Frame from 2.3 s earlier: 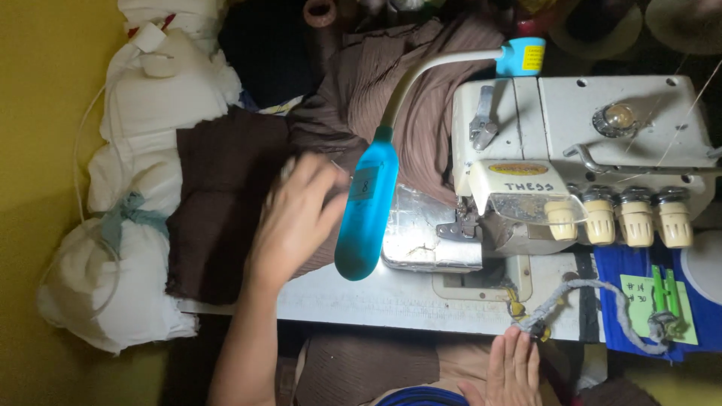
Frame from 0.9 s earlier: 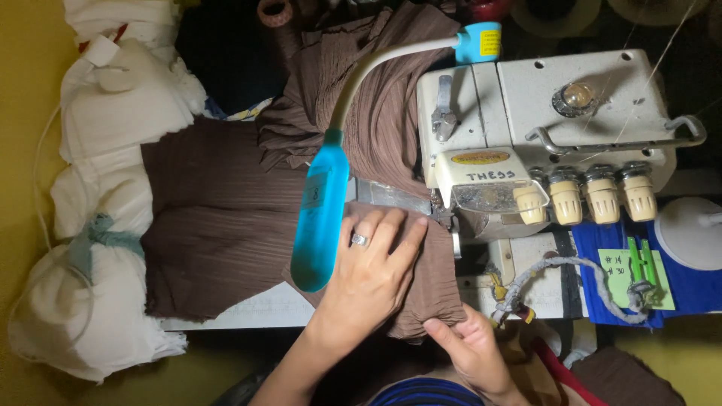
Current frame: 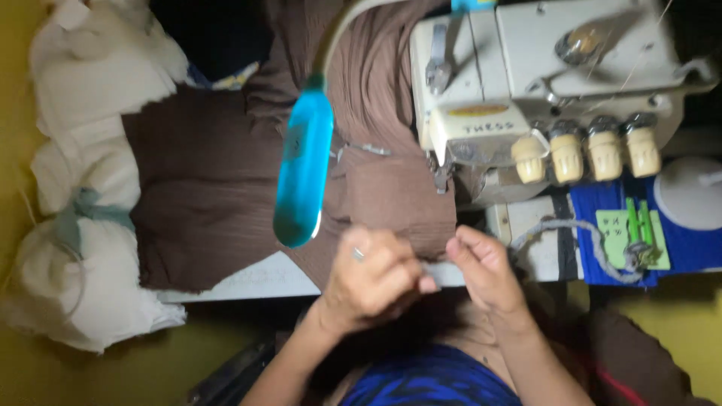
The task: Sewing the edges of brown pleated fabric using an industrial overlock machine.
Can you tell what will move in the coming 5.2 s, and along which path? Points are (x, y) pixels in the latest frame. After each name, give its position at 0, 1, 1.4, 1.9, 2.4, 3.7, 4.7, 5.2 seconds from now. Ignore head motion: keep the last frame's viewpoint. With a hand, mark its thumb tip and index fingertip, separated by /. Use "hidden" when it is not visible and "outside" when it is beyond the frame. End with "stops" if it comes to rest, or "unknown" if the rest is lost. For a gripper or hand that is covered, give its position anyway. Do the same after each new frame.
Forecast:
brown pleated fabric piece: (389, 212) (387, 207) (350, 272) (333, 263) (340, 267) (345, 275) (361, 37) hidden
brown pleated fabric piece: hidden (377, 336) (411, 233) (402, 234) (396, 237) (387, 217) (360, 10) hidden
heap of brown pleated fabric: (355, 73) (355, 73) (355, 73) (355, 73) (355, 73) (355, 73) (359, 32) (335, 41)
left hand: (434, 285)/(420, 270) (419, 297)/(421, 293) (416, 190)/(410, 188) (406, 180)/(395, 179) (398, 185)/(387, 192) (410, 180)/(400, 166) (320, 46)/(331, 7) (314, 216)/(293, 204)
right hand: (445, 246)/(448, 252) (476, 246)/(454, 255) (492, 228)/(436, 235) (455, 250)/(451, 261) (424, 281)/(430, 261) (431, 232)/(427, 203) (425, 265)/(415, 252) (419, 267)/(411, 255)

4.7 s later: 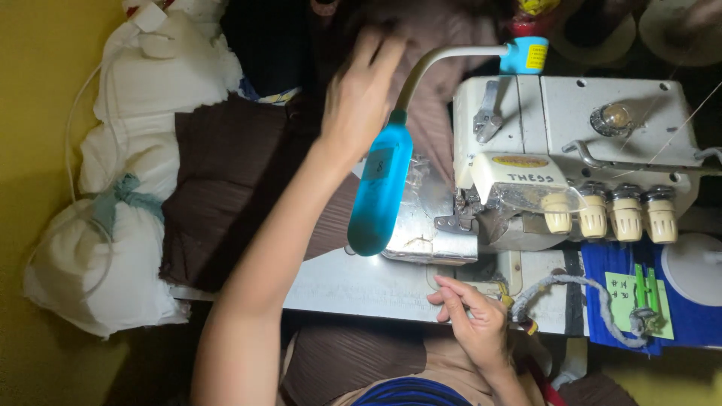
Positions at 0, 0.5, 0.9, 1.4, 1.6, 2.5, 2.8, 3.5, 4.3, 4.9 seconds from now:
brown pleated fabric piece: (226, 186) (226, 186) (249, 197) (379, 337) (372, 274) (404, 234) (394, 248) (407, 228) (408, 268) (381, 308)
brown pleated fabric piece: (355, 359) (355, 359) (355, 359) (355, 359) (355, 359) (363, 355) (365, 354) (402, 354) (382, 180) (435, 258)
heap of brown pleated fabric: (412, 73) (395, 86) stops
left hand: (384, 80)/(404, 51) (348, 230)/(331, 216) (314, 233)/(315, 236) (291, 318)/(303, 304) (291, 188)/(301, 186) (459, 307)/(442, 297) (393, 372)/(387, 364) (463, 307)/(445, 297) (371, 211)/(387, 189) (463, 211)/(449, 198)
right hand: (446, 292)/(438, 278) (441, 293)/(434, 280) (421, 308)/(424, 284) (455, 338)/(457, 322) (469, 282)/(449, 267) (459, 278)/(449, 262) (460, 276)/(448, 257) (488, 270)/(473, 287) (475, 275)/(472, 292) (509, 269)/(458, 253)

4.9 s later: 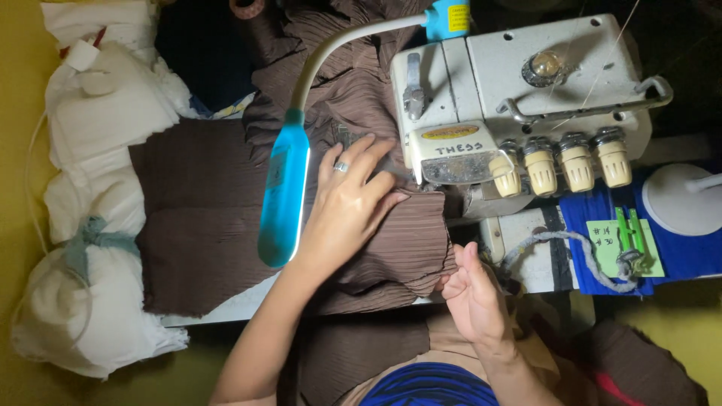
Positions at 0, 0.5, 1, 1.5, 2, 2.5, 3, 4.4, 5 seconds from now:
brown pleated fabric piece: (361, 302) (372, 299) (371, 302) (358, 303) (347, 290) hidden hidden hidden hidden
brown pleated fabric piece: (395, 246) (413, 250) (406, 248) (400, 254) (392, 248) (369, 199) (384, 196) (357, 151) (357, 151)
brown pleated fabric piece: (203, 220) (203, 220) (203, 220) (203, 220) (203, 220) (203, 220) (203, 220) (203, 220) (218, 217)
left hand: (406, 195)/(389, 186) (408, 204)/(391, 214) (398, 197)/(385, 204) (393, 200)/(389, 204) (386, 194)/(380, 201) (399, 224)/(398, 207) (399, 203)/(390, 172) (300, 247)/(281, 232) (186, 208)/(191, 196)
right hand: (472, 243)/(422, 235) (478, 243)/(426, 234) (451, 261)/(432, 254) (433, 278)/(435, 283) (430, 285)/(407, 297) (430, 269)/(423, 299) (431, 214)/(428, 251) (403, 263)/(409, 277) (405, 264)/(411, 280)

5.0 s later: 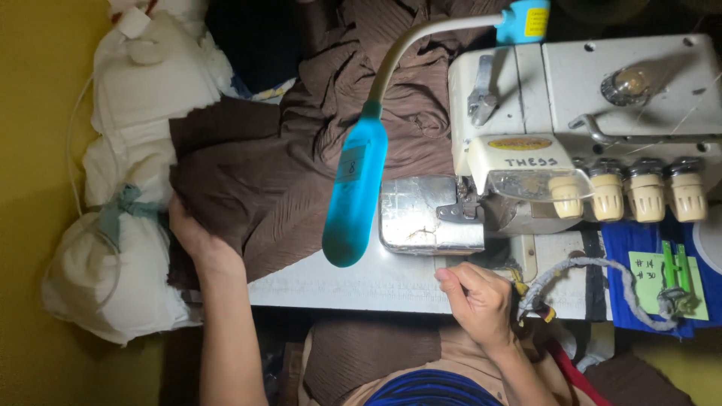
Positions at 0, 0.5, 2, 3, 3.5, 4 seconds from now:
brown pleated fabric piece: (259, 197) (438, 238) (405, 236) (357, 263) (380, 276) (374, 273)
brown pleated fabric piece: (372, 352) hidden (386, 340) (427, 258) (434, 258) (430, 252)
left hand: (223, 184)/(229, 172) (437, 285)/(442, 277) (393, 349)/(389, 352) (452, 207)/(439, 203) (452, 203)/(439, 202) (457, 197)/(441, 197)
right hand: (442, 269)/(445, 285) (502, 261)/(441, 243) (482, 268)/(475, 286) (509, 258)/(477, 273) (515, 261)/(459, 253) (470, 270)/(463, 280)

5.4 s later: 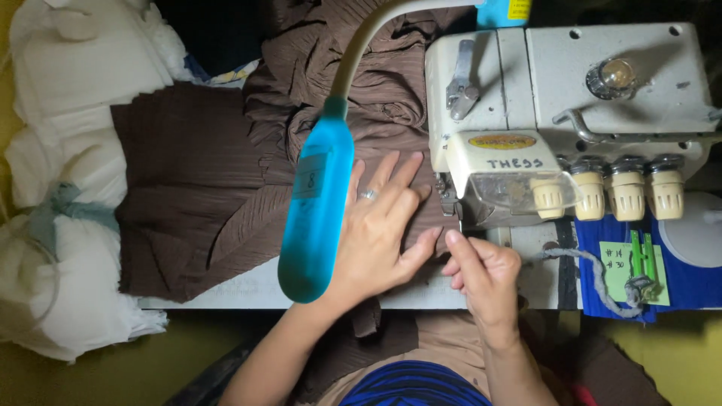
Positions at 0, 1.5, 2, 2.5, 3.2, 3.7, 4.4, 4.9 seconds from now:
brown pleated fabric piece: (417, 220) (359, 29) (343, 57) hidden hidden hidden hidden hidden
brown pleated fabric piece: (192, 192) (192, 192) (198, 189) (369, 372) (408, 260) (387, 240) (384, 246) (393, 238)
brown pleated fabric piece: (367, 352) (367, 352) (367, 352) (367, 352) (367, 352) (367, 347) (368, 340) (342, 393)
heap of brown pleated fabric: (344, 73) (358, 57) (357, 64) stops
left hand: (434, 231)/(421, 201) (284, 19)/outside (268, 209)/(249, 208) (359, 349)/(397, 324) (433, 190)/(411, 197) (435, 362)/(406, 354) (364, 327)/(363, 330) (361, 330)/(371, 301)
right hand: (454, 236)/(442, 267) (414, 283)/(418, 302) (411, 280)/(421, 305) (388, 394)/(374, 341) (431, 286)/(429, 260) (468, 268)/(460, 284) (473, 267)/(456, 265) (467, 265)/(466, 282)

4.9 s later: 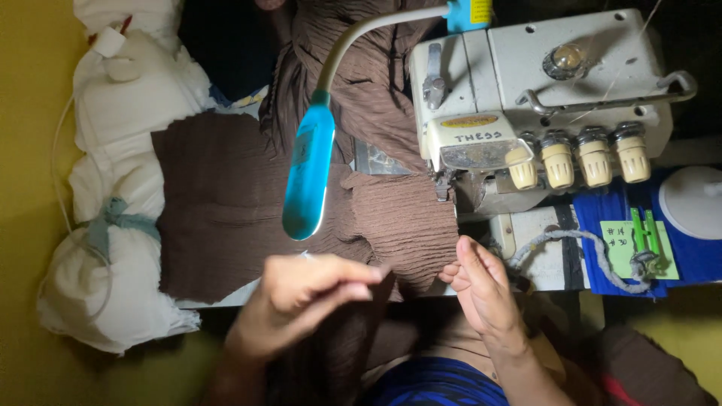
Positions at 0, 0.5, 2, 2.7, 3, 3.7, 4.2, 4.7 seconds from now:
brown pleated fabric piece: (395, 226) (421, 255) (356, 281) (352, 271) (348, 273) (334, 271) (325, 243) (350, 154)
brown pleated fabric piece: (344, 333) (356, 181) (417, 246) (413, 234) (407, 241) (397, 249) (426, 236) (420, 212)
left hand: (358, 283)/(367, 262) (380, 227)/(396, 214) (428, 201)/(423, 195) (426, 190)/(422, 173) (415, 188)/(407, 191) (412, 199)/(408, 194) (416, 229)/(426, 197) (425, 221)/(415, 183)
right hand: (462, 242)/(463, 257) (451, 248)/(449, 250) (440, 266)/(438, 250) (457, 250)/(448, 249) (440, 257)/(440, 269) (413, 278)/(432, 289) (445, 265)/(447, 269) (444, 243)/(436, 224)

